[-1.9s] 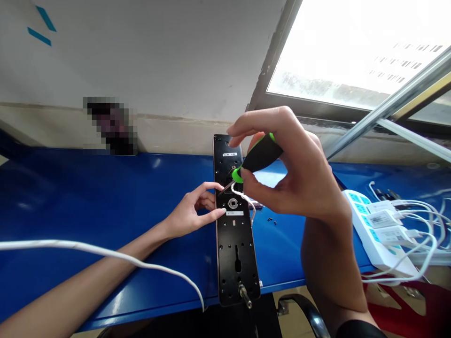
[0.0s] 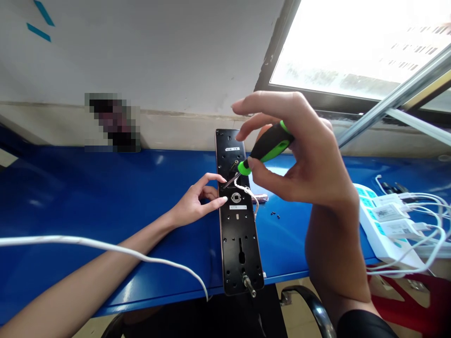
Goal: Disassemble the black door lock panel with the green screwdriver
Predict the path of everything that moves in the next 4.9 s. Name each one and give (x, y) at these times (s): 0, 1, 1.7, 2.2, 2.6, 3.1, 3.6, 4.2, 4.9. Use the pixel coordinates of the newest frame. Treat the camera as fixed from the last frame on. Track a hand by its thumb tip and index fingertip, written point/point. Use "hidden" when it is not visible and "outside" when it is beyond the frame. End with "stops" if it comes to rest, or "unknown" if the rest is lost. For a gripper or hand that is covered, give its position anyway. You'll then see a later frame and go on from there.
green and black screwdriver: (259, 153) (259, 152) (256, 153) (258, 153) (259, 153) (257, 154) (258, 154) (281, 147) (270, 151)
right hand: (254, 168)/(231, 125) (250, 159)/(237, 118) (248, 164)/(233, 123) (249, 157)/(234, 116) (250, 158)/(236, 116) (250, 170)/(232, 124) (250, 161)/(238, 120) (275, 159)/(262, 116) (268, 163)/(253, 126)

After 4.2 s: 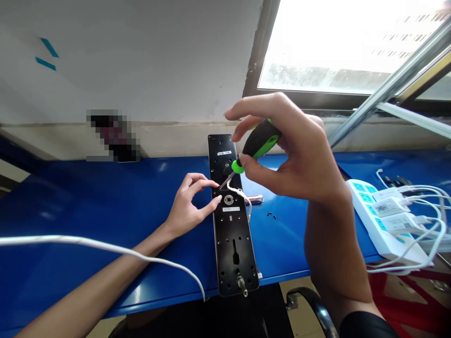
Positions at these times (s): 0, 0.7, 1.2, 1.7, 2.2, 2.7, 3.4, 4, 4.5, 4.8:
green and black screwdriver: (251, 152) (242, 156) (239, 158) (241, 159) (287, 172) (325, 175) (327, 172) (293, 146) (278, 150) (283, 146)
white wrapped lock cable: (249, 202) (249, 202) (249, 202) (249, 202) (249, 202) (249, 202) (249, 202) (257, 224) (253, 224) (250, 224)
small black screw: hidden hidden (216, 191) (215, 195) (247, 198) hidden hidden hidden hidden hidden
left hand: (218, 197)/(217, 187) (214, 200)/(214, 190) (215, 200)/(215, 190) (215, 200)/(215, 195) (247, 202)/(249, 199) (259, 202)/(264, 211) (266, 202)/(271, 208) (242, 200)/(240, 200) (224, 199)/(234, 197) (229, 195)/(234, 192)
right hand: (251, 162)/(227, 127) (246, 167)/(220, 136) (242, 169)/(214, 139) (237, 171)/(222, 135) (284, 177)/(265, 156) (316, 176)/(303, 159) (321, 175)/(304, 156) (287, 158)/(278, 132) (273, 165)/(262, 137) (275, 156)/(265, 130)

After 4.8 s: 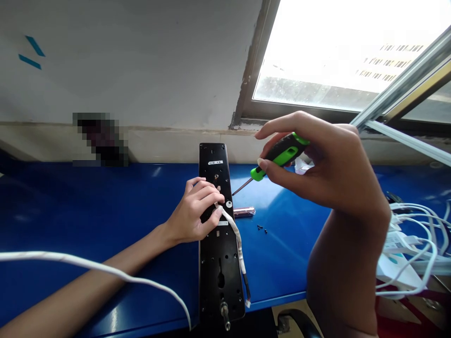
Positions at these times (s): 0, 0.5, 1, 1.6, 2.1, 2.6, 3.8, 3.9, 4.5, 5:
green and black screwdriver: (271, 162) (272, 153) (264, 153) (253, 147) (249, 144) (257, 144) (259, 145) (262, 147) stops
white wrapped lock cable: (238, 241) (241, 246) (236, 233) (235, 229) stops
left hand: (218, 208)/(223, 205) (220, 210)/(223, 209) (217, 198)/(222, 193) (215, 197)/(226, 187) (217, 197)/(225, 188) stops
right hand: (264, 172)/(252, 145) (267, 159)/(259, 135) (259, 156)/(251, 136) (244, 141)/(238, 120) (243, 156)/(230, 121) (252, 151)/(243, 120) (254, 158)/(243, 118) (253, 152)/(249, 126) (255, 157)/(249, 126) (260, 154)/(249, 123)

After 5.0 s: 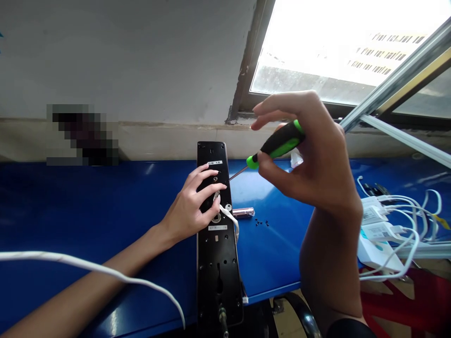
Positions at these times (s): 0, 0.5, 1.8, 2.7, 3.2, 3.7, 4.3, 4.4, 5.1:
green and black screwdriver: (268, 151) (269, 153) (297, 154) (329, 186) (328, 187) (326, 188) stops
white wrapped lock cable: (236, 227) (237, 227) (238, 229) (245, 248) stops
small black screw: (228, 181) (228, 181) (230, 200) hidden hidden hidden hidden hidden hidden
left hand: (217, 198)/(226, 190) (217, 197)/(227, 190) (222, 200)/(227, 199) (259, 216)/(262, 226) (253, 218)/(261, 224) (256, 220)/(261, 225) (255, 223)/(262, 226) (257, 222)/(263, 226) (255, 217)/(260, 221)
right hand: (263, 155)/(254, 123) (254, 154)/(255, 131) (290, 158)/(290, 128) (320, 184)/(313, 170) (322, 186)/(310, 171) (319, 187)/(309, 172) stops

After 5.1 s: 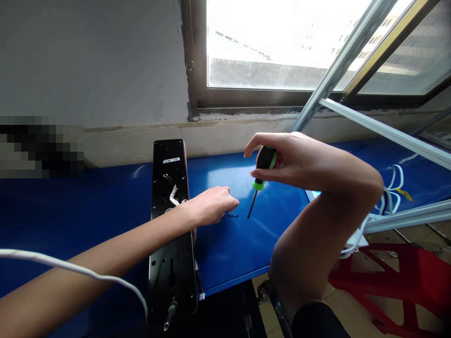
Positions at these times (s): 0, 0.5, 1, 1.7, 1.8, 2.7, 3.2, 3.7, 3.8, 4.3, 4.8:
green and black screwdriver: (261, 175) (261, 175) (263, 175) (262, 176) (262, 176) (237, 177) (208, 178) (199, 181) (199, 182) (206, 209) (207, 218)
left hand: (220, 210)/(225, 214) (222, 211)/(231, 215) (224, 213)/(237, 220) (226, 217)/(235, 223) (225, 216)/(233, 222) (196, 205)/(204, 204) (176, 221)/(177, 213) (174, 228)/(182, 209) (174, 226)/(181, 208) (174, 217)/(171, 211) (169, 214)/(172, 208)
right hand: (254, 175)/(247, 161) (255, 175)/(247, 161) (255, 175)/(248, 161) (254, 177)/(247, 162) (254, 177)/(247, 163) (231, 183)/(224, 164) (209, 179)/(210, 172) (199, 182)/(200, 175) (199, 184)/(200, 177) (207, 216)/(204, 209) (199, 217)/(204, 214)

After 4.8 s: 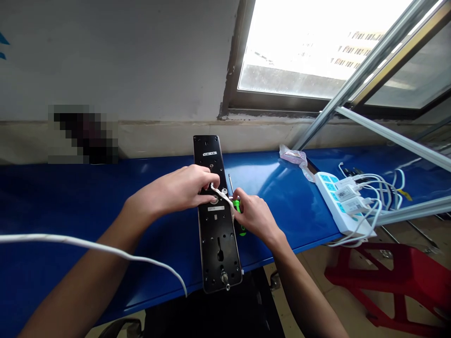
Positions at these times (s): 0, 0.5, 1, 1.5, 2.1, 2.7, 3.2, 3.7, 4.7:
black lock back plate: (216, 214) (216, 214) (216, 208) (253, 193) (303, 185) (272, 189) (261, 193) (260, 188) (258, 180)
white wrapped lock cable: (232, 207) (232, 207) (232, 207) (282, 211) (239, 189) (241, 221) (238, 222) (240, 222) (246, 208)
left hand: (214, 198)/(215, 194) (201, 188)/(196, 188) (197, 163)/(186, 175) (242, 180)/(250, 179) (237, 153)/(225, 166) (253, 189)/(247, 191) (251, 188)/(245, 190) (254, 188)/(249, 190) (205, 160)/(205, 163)
right hand: (231, 205)/(234, 203) (210, 181)/(210, 169) (212, 165)/(208, 168) (251, 148)/(245, 148) (302, 155)/(299, 151) (262, 162)/(260, 157) (248, 164)/(248, 160) (249, 161)/(248, 157) (224, 175)/(216, 172)

